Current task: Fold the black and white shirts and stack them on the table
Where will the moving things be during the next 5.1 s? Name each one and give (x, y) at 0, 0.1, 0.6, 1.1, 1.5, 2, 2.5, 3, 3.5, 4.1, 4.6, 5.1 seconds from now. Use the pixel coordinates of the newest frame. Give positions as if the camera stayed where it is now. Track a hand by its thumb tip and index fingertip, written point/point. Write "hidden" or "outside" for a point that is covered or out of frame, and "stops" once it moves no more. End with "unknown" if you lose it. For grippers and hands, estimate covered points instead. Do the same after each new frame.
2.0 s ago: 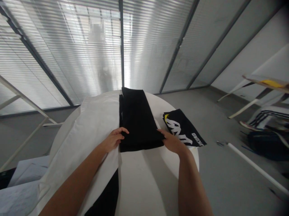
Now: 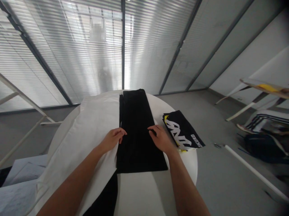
plain black shirt: (139, 131) (139, 131) (138, 137) (140, 143) (140, 150) (140, 154) (140, 157) (140, 159) (141, 161) (141, 155) (139, 153) (138, 150)
left hand: (125, 133)/(127, 135) (125, 133)/(125, 134) (127, 141)/(126, 144) (130, 143)/(133, 140) (131, 142)/(133, 140) (131, 140)/(132, 136) (131, 140)/(133, 132) (130, 139)/(132, 135) (124, 129)/(126, 126) (128, 117)/(127, 120) (128, 113)/(127, 114) (127, 114)/(126, 113)
right hand: (151, 131)/(148, 129) (149, 132)/(146, 128) (147, 135)/(145, 134) (149, 136)/(146, 133) (150, 139)/(147, 143) (147, 136)/(143, 135) (144, 135)/(141, 130) (143, 135)/(140, 133) (150, 130)/(148, 126) (149, 130)/(146, 126) (148, 128)/(145, 124) (150, 113)/(152, 110)

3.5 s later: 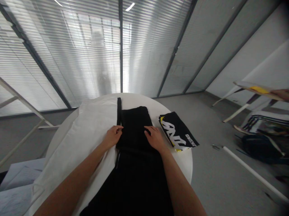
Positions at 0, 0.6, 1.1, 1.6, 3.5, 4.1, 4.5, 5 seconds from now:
plain black shirt: (138, 161) (138, 156) (136, 153) (135, 151) (137, 151) (138, 155) stops
left hand: (121, 130)/(124, 128) (126, 118)/(124, 122) (125, 115)/(125, 116) (125, 115)/(124, 115) (125, 119)/(125, 117) (125, 119)/(129, 119) stops
right hand: (147, 131)/(145, 127) (146, 131)/(143, 127) (145, 129)/(142, 126) (146, 115)/(149, 112) (154, 115)/(154, 116) (147, 124)/(148, 120) (150, 128)/(149, 120) (151, 126)/(150, 119)

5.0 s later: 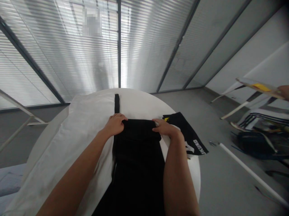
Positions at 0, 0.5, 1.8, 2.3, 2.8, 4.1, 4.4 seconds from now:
plain black shirt: (139, 166) (135, 165) (138, 165) (137, 158) (138, 157) (138, 162) (139, 163)
left hand: (122, 124)/(129, 121) (134, 127)/(134, 120) (121, 125)/(121, 124) (119, 111)/(117, 108) (119, 113)/(118, 109) (118, 119)/(121, 118) (120, 121)/(123, 121)
right hand: (153, 129)/(151, 120) (140, 119)/(142, 114) (149, 123)/(151, 122) (149, 113)/(150, 112) (153, 112)/(154, 111) (150, 121)/(148, 117) (151, 120)/(149, 116)

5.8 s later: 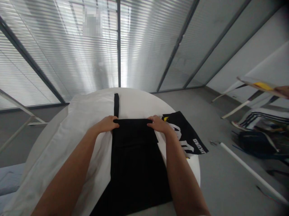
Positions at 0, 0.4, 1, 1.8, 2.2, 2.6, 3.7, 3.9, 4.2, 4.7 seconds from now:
plain black shirt: (138, 162) (137, 157) (137, 135) (139, 141) (138, 143) (138, 144) (141, 150) (142, 151) (139, 135) (139, 132)
left hand: (118, 125)/(119, 124) (119, 119)/(118, 119) (121, 110)/(119, 108) (126, 140)/(127, 140) (128, 130)/(124, 133) (121, 127)/(117, 125) (122, 140)/(121, 134) (122, 141)/(121, 136) (122, 125)/(122, 120) (121, 123)/(120, 114)
right hand: (148, 123)/(147, 119) (148, 116)/(147, 116) (154, 108)/(153, 107) (164, 131)/(161, 132) (158, 125)/(153, 127) (153, 126)/(156, 128) (156, 134)/(151, 128) (157, 135)/(151, 127) (156, 126)/(151, 120) (150, 122)/(149, 117)

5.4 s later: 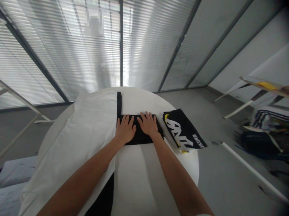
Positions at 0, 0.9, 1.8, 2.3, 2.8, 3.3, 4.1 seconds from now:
plain black shirt: (138, 130) (140, 144) (141, 142) (141, 142) (143, 148) (142, 152) (140, 156)
left hand: (135, 126)/(134, 117) (132, 141)/(132, 128) (130, 141)/(131, 131) (128, 140)/(128, 132) (125, 143)/(126, 132) (121, 143)/(124, 134) (120, 140)/(124, 132)
right hand: (139, 119)/(141, 113) (147, 138)/(151, 129) (149, 136)/(152, 127) (149, 137)/(152, 129) (156, 139)/(160, 133) (157, 139)/(159, 139) (149, 140)/(152, 139)

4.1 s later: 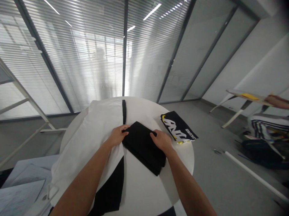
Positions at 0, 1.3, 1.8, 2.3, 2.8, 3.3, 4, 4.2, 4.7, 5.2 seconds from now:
plain black shirt: (144, 148) (178, 124) (176, 125) (176, 125) (179, 125) stops
white shirt: (92, 146) (92, 146) (92, 146) (92, 146) (92, 146) (92, 146) (92, 147) (95, 146) (99, 143) (102, 144)
left hand: (128, 132)/(130, 127) (123, 129)/(127, 127) (123, 130)/(127, 127) (124, 130)/(128, 128) (124, 130)/(128, 128) (123, 130)/(127, 128) (80, 134)/(78, 135) (80, 132)/(79, 134) (105, 117)/(103, 117) (132, 116)/(131, 112)
right hand: (151, 133)/(153, 133) (184, 120)/(186, 122) (178, 119)/(179, 115) (165, 116)/(165, 111) (140, 132)/(141, 125) unknown

